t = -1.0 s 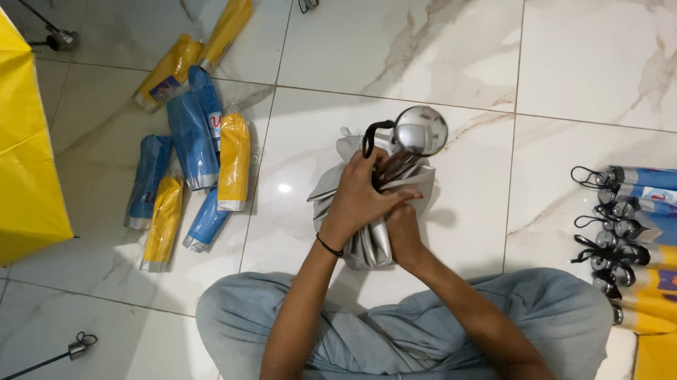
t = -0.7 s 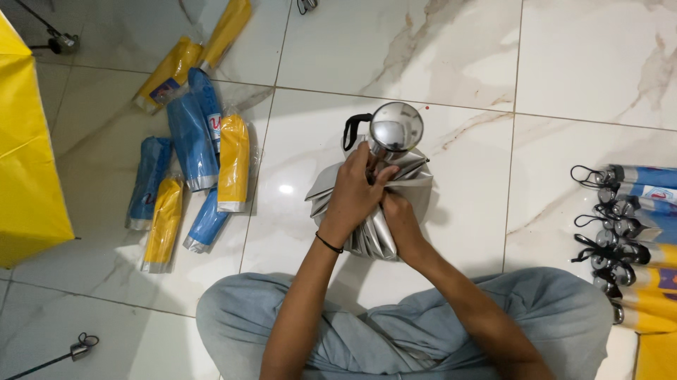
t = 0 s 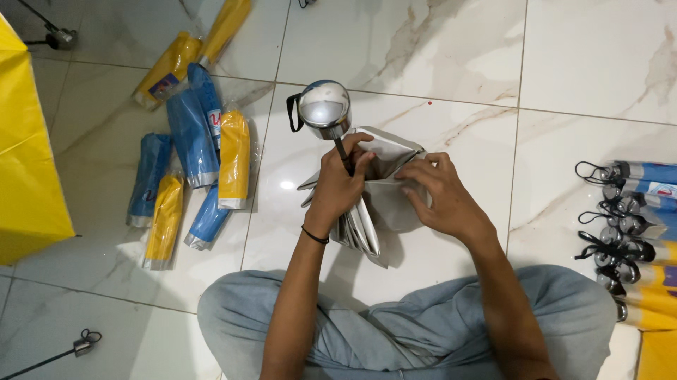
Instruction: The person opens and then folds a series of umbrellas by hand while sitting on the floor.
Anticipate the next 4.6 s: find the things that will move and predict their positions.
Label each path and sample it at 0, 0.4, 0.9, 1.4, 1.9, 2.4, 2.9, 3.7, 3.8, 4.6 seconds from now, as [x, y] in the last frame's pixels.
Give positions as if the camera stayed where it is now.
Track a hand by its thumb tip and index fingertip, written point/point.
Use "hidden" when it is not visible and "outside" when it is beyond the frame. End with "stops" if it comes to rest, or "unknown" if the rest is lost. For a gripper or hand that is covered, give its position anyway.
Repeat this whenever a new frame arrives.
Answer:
left hand: [369, 154]/[371, 143] [372, 154]/[371, 150] [359, 147]/[358, 148] [359, 147]/[357, 147] [389, 167]/[384, 151] [383, 159]/[380, 159] [365, 150]/[355, 166] [375, 151]/[354, 171] stops
right hand: [406, 191]/[396, 179] [418, 189]/[414, 186] [420, 195]/[409, 193] [427, 197]/[420, 188] [395, 186]/[397, 158] [406, 184]/[403, 160] [436, 177]/[439, 168] [433, 175]/[443, 161] [434, 183]/[432, 166] [432, 182]/[425, 181]

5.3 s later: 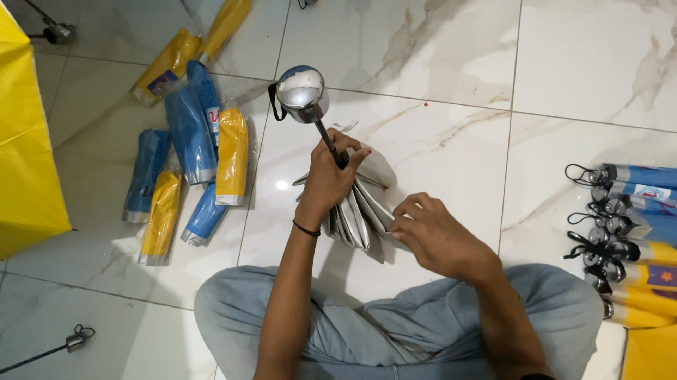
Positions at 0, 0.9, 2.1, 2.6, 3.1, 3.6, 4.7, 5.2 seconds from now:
silver folding umbrella with chrome handle: [345, 172] [339, 189] [351, 203] [347, 198] [343, 187] [343, 188] [349, 181] [353, 183]
left hand: [369, 147]/[358, 156] [371, 185]/[355, 176] [377, 203]/[383, 188] [373, 200]/[372, 187] [372, 186]/[355, 177] [370, 189]/[356, 182] [374, 161]/[356, 170] [382, 168]/[367, 176]
right hand: [396, 236]/[395, 240] [386, 199]/[379, 180] [404, 192]/[397, 144] [407, 178]/[397, 149] [441, 146]/[433, 145] [434, 147]/[431, 144] [353, 204]/[362, 173] [362, 202]/[369, 183]

